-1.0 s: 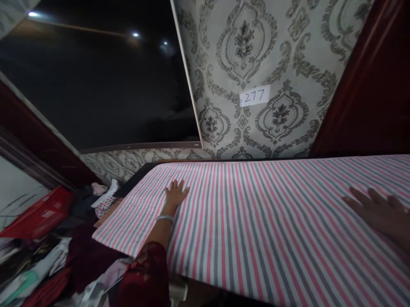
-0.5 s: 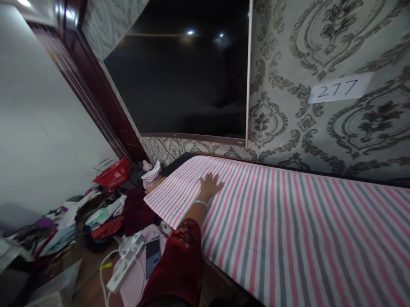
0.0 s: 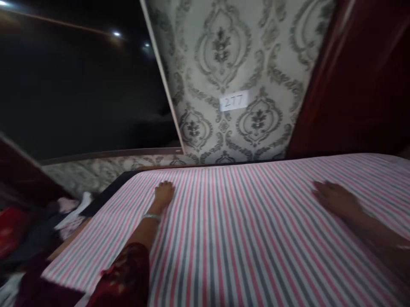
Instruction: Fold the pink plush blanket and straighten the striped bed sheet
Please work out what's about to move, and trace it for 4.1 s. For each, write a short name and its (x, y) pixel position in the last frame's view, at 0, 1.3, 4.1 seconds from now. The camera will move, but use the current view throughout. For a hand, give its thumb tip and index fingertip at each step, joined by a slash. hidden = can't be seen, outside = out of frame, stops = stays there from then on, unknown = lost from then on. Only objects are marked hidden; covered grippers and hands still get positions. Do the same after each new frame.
pink bunny-print blanket with striped reverse: (237, 230) (241, 209) (247, 208)
left hand: (174, 187)/(173, 186) (191, 172)/(191, 172) (164, 216)/(173, 207)
right hand: (315, 187)/(313, 183) (295, 159)/(289, 159) unknown

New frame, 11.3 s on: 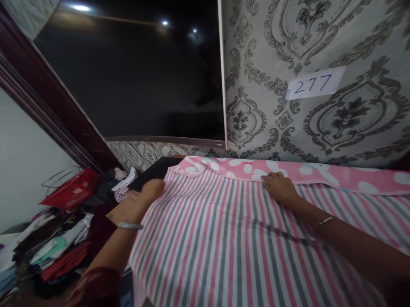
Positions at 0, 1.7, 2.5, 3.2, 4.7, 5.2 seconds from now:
pink bunny-print blanket with striped reverse: (275, 230) (257, 210) (254, 212) (293, 221) (299, 213) (333, 219)
left hand: (168, 191)/(167, 194) (203, 155)/(202, 158) (228, 161)/(228, 160) (269, 167)/(267, 164) outside (362, 175)/(360, 170)
right hand: (267, 183)/(262, 180) (268, 164)/(269, 169) (267, 163)/(271, 170) outside outside outside

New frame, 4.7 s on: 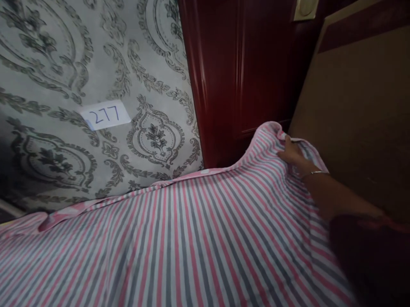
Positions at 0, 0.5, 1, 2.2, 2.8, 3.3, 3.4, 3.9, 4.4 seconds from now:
pink bunny-print blanket with striped reverse: (173, 243) (178, 245) (179, 244) (182, 241) (181, 244) (182, 241) (183, 243) stops
left hand: (208, 274)/(218, 256) (189, 189)/(191, 183) (187, 182)/(180, 187) (188, 182)/(182, 186) (188, 181)/(181, 186) (188, 182)/(181, 186) (188, 183)/(181, 186) stops
right hand: (279, 150)/(286, 136) (258, 167)/(253, 166) (254, 159)/(253, 155) (241, 169)/(239, 163) (243, 170)/(240, 166) (241, 171)/(237, 167) (241, 172)/(236, 170) (227, 168)/(226, 168) (230, 166)/(232, 168)

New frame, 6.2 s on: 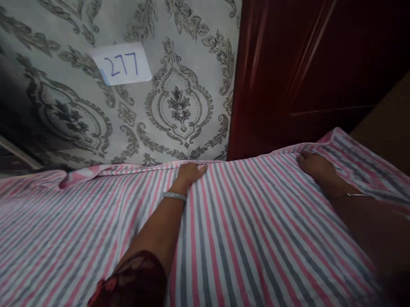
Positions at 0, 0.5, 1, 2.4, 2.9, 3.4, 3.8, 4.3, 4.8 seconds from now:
pink bunny-print blanket with striped reverse: (192, 235) (195, 245) (144, 267) (115, 258) (109, 254) (110, 257) (114, 260) (94, 272) (71, 293)
left hand: (207, 166)/(198, 170) (206, 176)/(200, 173) (14, 234)/(35, 227) (52, 191)/(63, 191) (52, 195)/(61, 193) (62, 189)/(69, 189) (54, 193)/(57, 191) outside outside

